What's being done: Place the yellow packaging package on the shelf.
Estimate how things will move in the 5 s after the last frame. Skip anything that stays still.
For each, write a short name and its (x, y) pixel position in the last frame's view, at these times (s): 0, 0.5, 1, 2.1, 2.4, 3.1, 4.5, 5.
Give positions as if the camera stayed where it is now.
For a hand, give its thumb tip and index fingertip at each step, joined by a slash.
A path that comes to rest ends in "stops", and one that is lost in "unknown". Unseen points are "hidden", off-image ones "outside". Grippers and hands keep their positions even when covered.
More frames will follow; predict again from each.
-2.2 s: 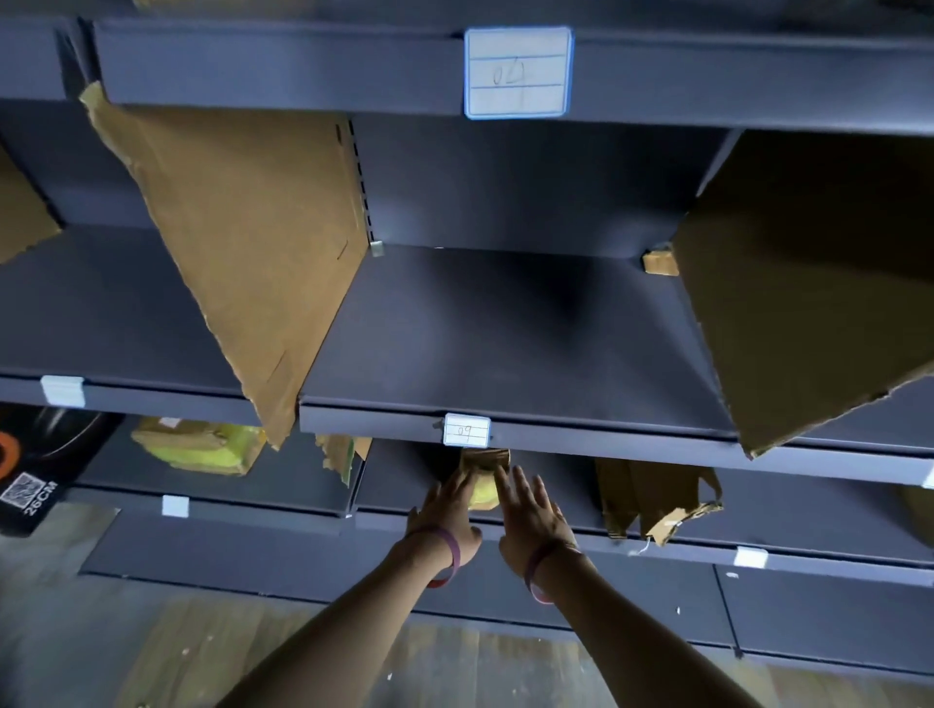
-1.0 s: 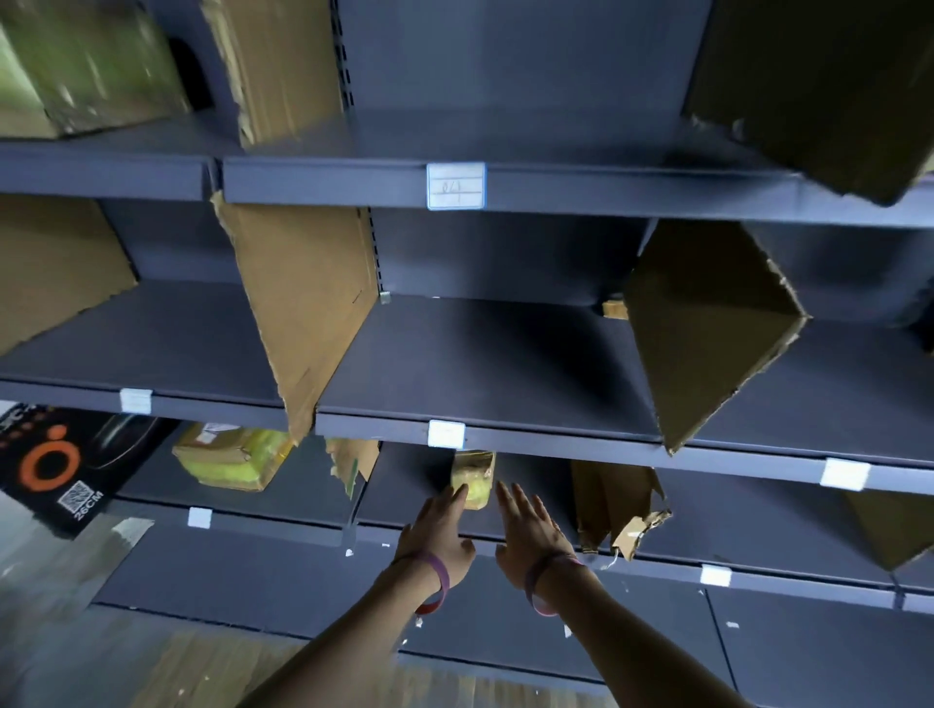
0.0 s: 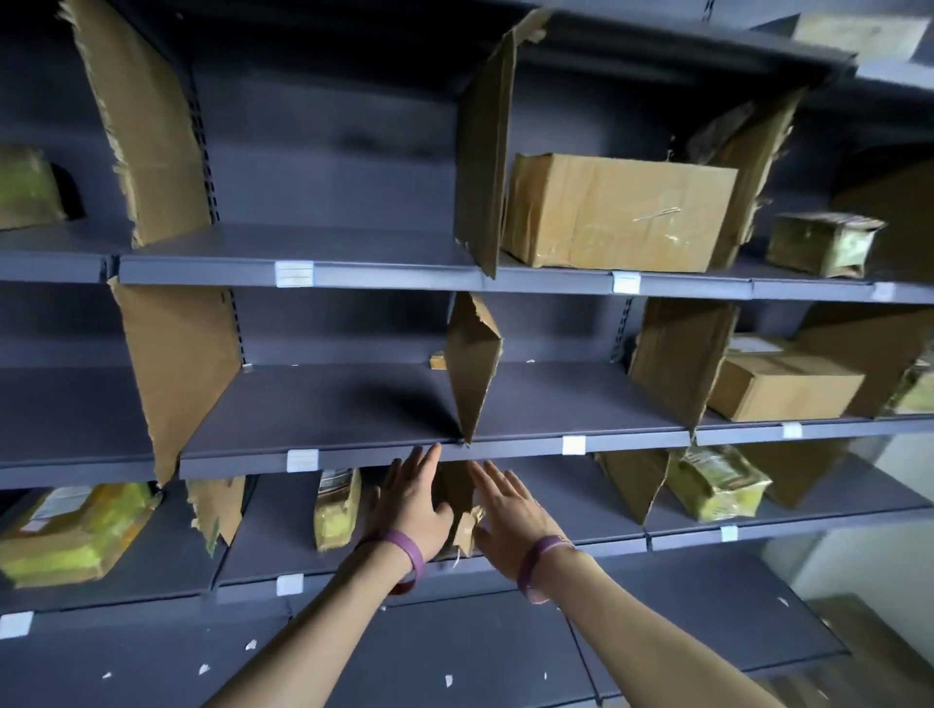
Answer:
large plain cardboard box: (620, 213) (620, 213) (620, 213) (596, 218) (594, 218) (565, 214) stops
left hand: (444, 493)/(435, 434) (629, 470)/(611, 408) (619, 330)/(610, 281) (579, 301)/(572, 247) (589, 303)/(578, 246) (787, 324)/(785, 273) (845, 300)/(848, 251) (822, 305)/(827, 251)
right hand: (478, 519)/(470, 453) (677, 473)/(660, 406) (666, 351)/(658, 295) (653, 308)/(643, 254) (657, 313)/(649, 257) (830, 345)/(822, 293) (874, 306)/(870, 251) (847, 313)/(839, 253)

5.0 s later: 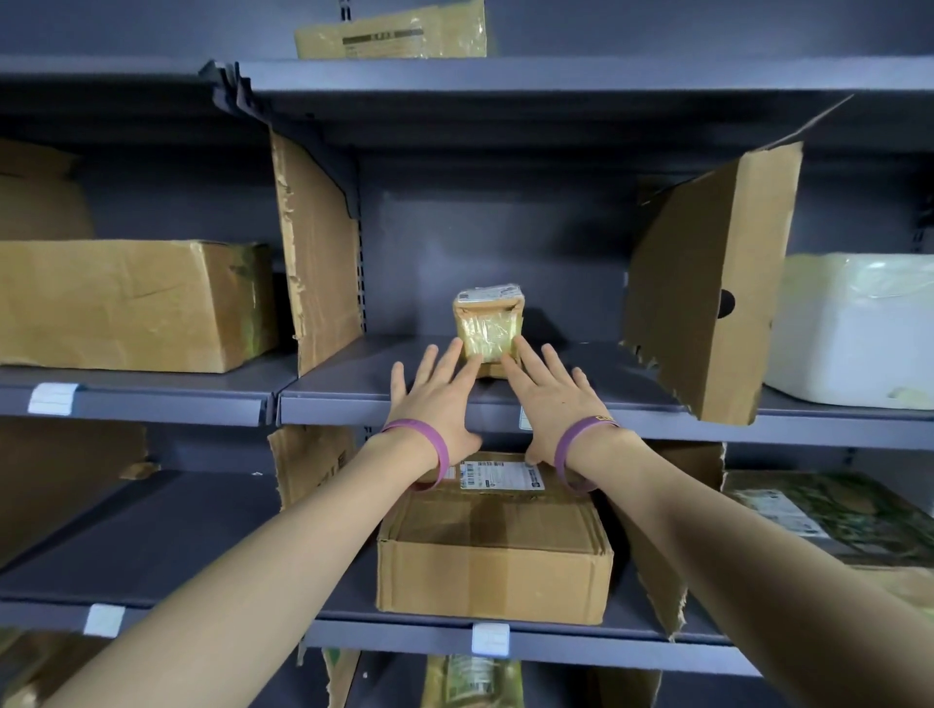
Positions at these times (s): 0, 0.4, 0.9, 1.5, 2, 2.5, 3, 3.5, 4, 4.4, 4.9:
flat brown box with white shipping label: (493, 543) (493, 543) (493, 543) (491, 530) (490, 515) stops
wide yellow-wrapped package: (473, 683) (473, 683) (473, 683) (473, 683) (473, 683) (473, 683) (473, 683) outside (471, 707) (474, 693) (474, 693)
left hand: (479, 430)/(477, 344) (475, 455)/(470, 371) (458, 571)/(456, 492) (446, 656)/(449, 576) (445, 635)/(447, 560) (454, 691)/(451, 608) outside/(449, 706) outside outside/(441, 690) outside/(445, 707) outside/(502, 688)
right hand: (538, 443)/(504, 346) (519, 462)/(503, 363) (513, 596)/(484, 510) (553, 667)/(529, 586) (551, 644)/(525, 571) (531, 703)/(505, 622) outside outside/(507, 703) outside/(501, 688) outside/(509, 701) outside/(531, 684)

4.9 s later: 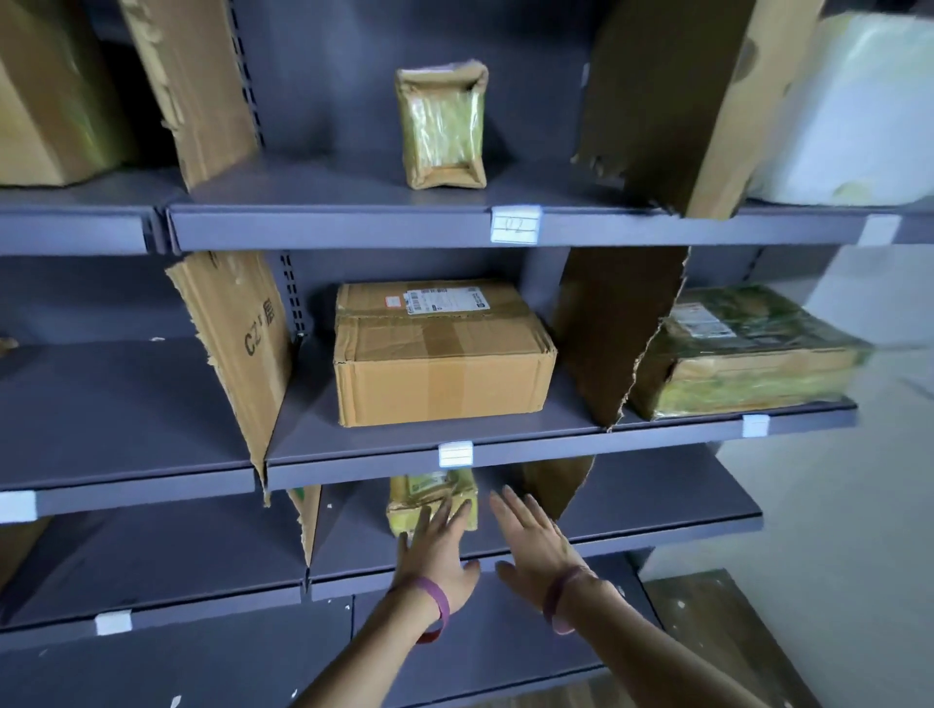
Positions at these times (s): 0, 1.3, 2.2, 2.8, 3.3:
green-printed taped box: (747, 352) (747, 352) (774, 338) (861, 336) (861, 336)
left hand: (476, 551)/(468, 491) (768, 454)/(755, 394) (737, 425)/(717, 370) (788, 387)/(784, 325) (870, 251)/(907, 166)
right hand: (501, 553)/(493, 483) (836, 461)/(834, 395) (812, 420)/(800, 364) (840, 390)/(830, 332) outside

